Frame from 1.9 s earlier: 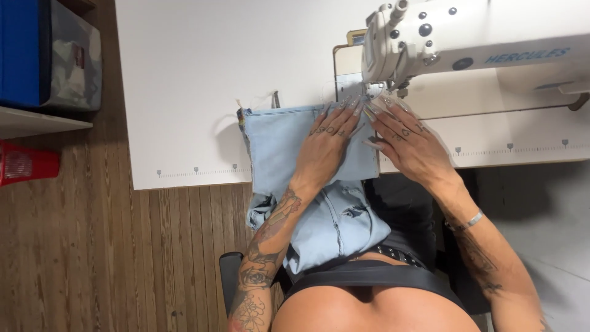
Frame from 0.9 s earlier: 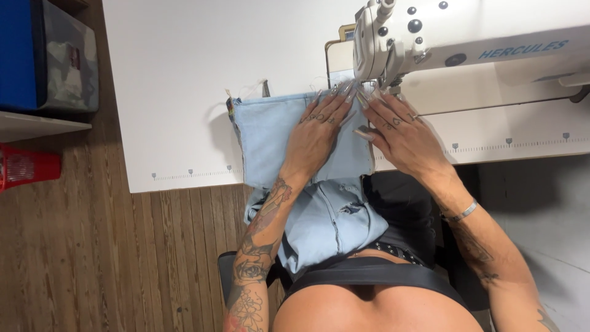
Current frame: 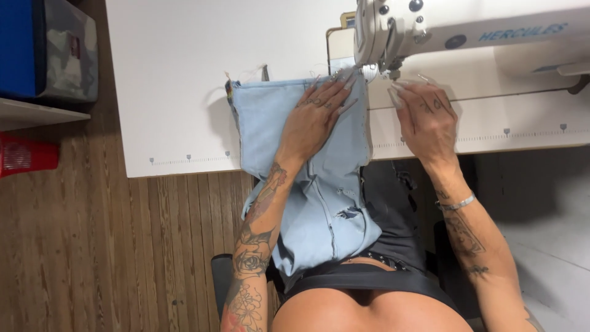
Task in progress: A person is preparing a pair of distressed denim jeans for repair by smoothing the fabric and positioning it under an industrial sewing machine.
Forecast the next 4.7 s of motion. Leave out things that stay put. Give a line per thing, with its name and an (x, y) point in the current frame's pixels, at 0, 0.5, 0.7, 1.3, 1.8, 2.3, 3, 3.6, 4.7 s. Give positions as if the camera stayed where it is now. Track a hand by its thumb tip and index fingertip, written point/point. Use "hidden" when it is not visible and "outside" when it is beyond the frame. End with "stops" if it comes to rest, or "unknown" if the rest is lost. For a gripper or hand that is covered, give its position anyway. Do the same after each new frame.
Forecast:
right hand: (392, 95)/(395, 90) (477, 71)/(440, 78) (455, 78)/(429, 83) (467, 71)/(447, 87) (444, 86)/(440, 79) (556, 73)/(552, 77) (544, 79)/(588, 72) (536, 87)/(551, 82) (520, 88)/(545, 80)

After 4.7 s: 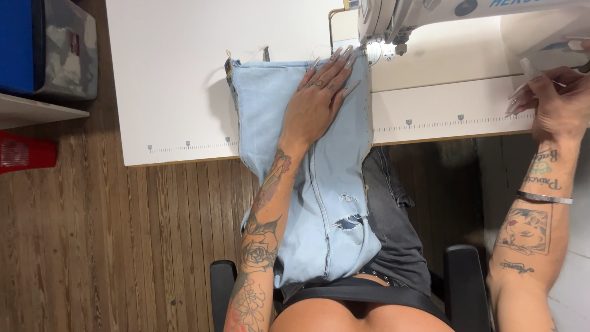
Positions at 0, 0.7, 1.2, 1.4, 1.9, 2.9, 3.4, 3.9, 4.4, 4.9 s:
left hand: (345, 91)/(350, 67) (344, 88)/(349, 63) (340, 84)/(347, 59) (341, 84)/(347, 57) (340, 82)/(346, 55) (338, 81)/(346, 53) (341, 84)/(347, 55) (342, 80)/(344, 53) (340, 76)/(344, 49) (339, 74)/(344, 49)
right hand: (529, 68)/(555, 58) (528, 67)/(529, 77) (521, 89)/(553, 57) (518, 79)/(564, 50) (530, 72)/(536, 96) (525, 89)/(554, 58) (534, 83)/(554, 56) (540, 77)/(560, 62) (453, 101)/(460, 93) (337, 152)/(361, 112)

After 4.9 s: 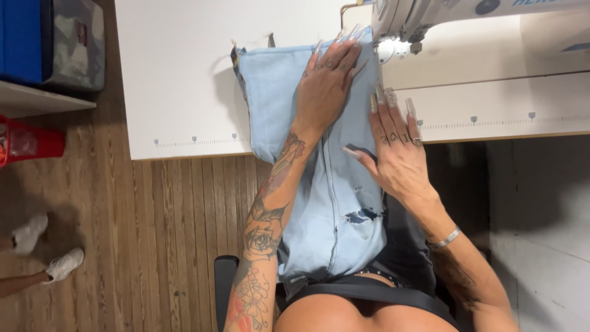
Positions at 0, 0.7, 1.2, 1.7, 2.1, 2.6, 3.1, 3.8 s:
left hand: (351, 73)/(357, 47) (347, 62)/(356, 41) (342, 54)/(355, 35) (363, 93)/(364, 58) (363, 101)/(366, 66) (363, 98)/(365, 66) (362, 92)/(363, 61) (361, 91)/(364, 59)
right hand: (347, 153)/(373, 113) (336, 146)/(369, 96) (337, 146)/(367, 98) (344, 152)/(376, 109) (343, 155)/(379, 112) (345, 155)/(380, 110) (342, 153)/(378, 105) (341, 151)/(378, 105)

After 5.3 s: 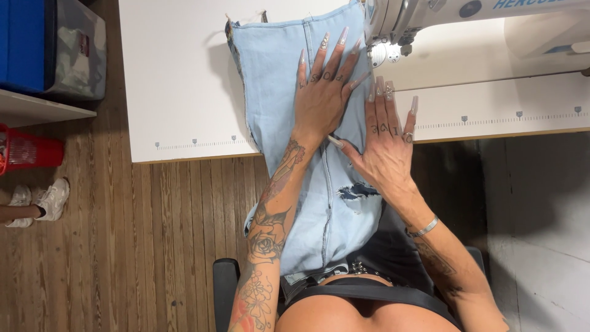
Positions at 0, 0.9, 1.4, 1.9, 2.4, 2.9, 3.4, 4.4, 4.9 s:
light blue distressed denim jeans: (316, 144) (316, 139) (313, 136) (313, 132) (312, 129) (315, 135) (313, 133) stops
left hand: (356, 82)/(355, 50) (354, 76)/(355, 45) (350, 68)/(353, 39) (353, 58)/(353, 28) (351, 50)/(352, 20) (353, 76)/(356, 46) (352, 75)/(355, 46) stops

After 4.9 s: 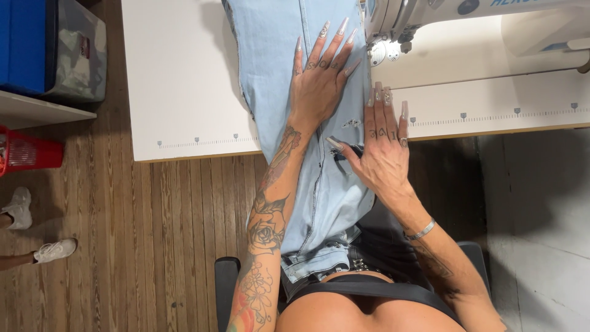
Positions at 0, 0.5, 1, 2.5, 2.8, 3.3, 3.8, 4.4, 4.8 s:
left hand: (351, 69)/(352, 40) (349, 67)/(350, 38) (350, 71)/(346, 41) (356, 93)/(359, 64) (355, 92)/(357, 64) (353, 93)/(356, 64) (350, 84)/(353, 58) (347, 76)/(350, 49) (343, 76)/(347, 51)
right hand: (336, 143)/(368, 101) (343, 136)/(377, 100) (349, 135)/(386, 97) (345, 138)/(369, 92) (343, 137)/(369, 92) (340, 136)/(369, 91) (339, 129)/(367, 84) (341, 124)/(369, 79) (345, 145)/(371, 103)

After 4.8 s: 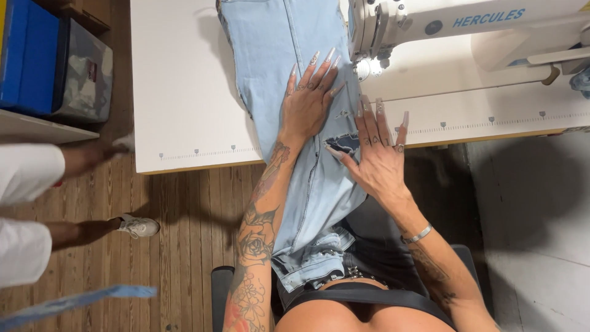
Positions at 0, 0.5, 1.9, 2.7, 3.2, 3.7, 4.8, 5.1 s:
left hand: (332, 91)/(335, 68) (334, 89)/(336, 68) (336, 93)/(337, 68) (333, 86)/(334, 64) (334, 86)/(334, 61) (329, 83)/(332, 58) (330, 79)/(331, 53) (331, 76)/(331, 50)
right hand: (334, 152)/(357, 113) (331, 152)/(355, 111) (333, 145)/(355, 108) (333, 139)/(355, 103) (335, 137)/(355, 101) (333, 152)/(355, 117) stops

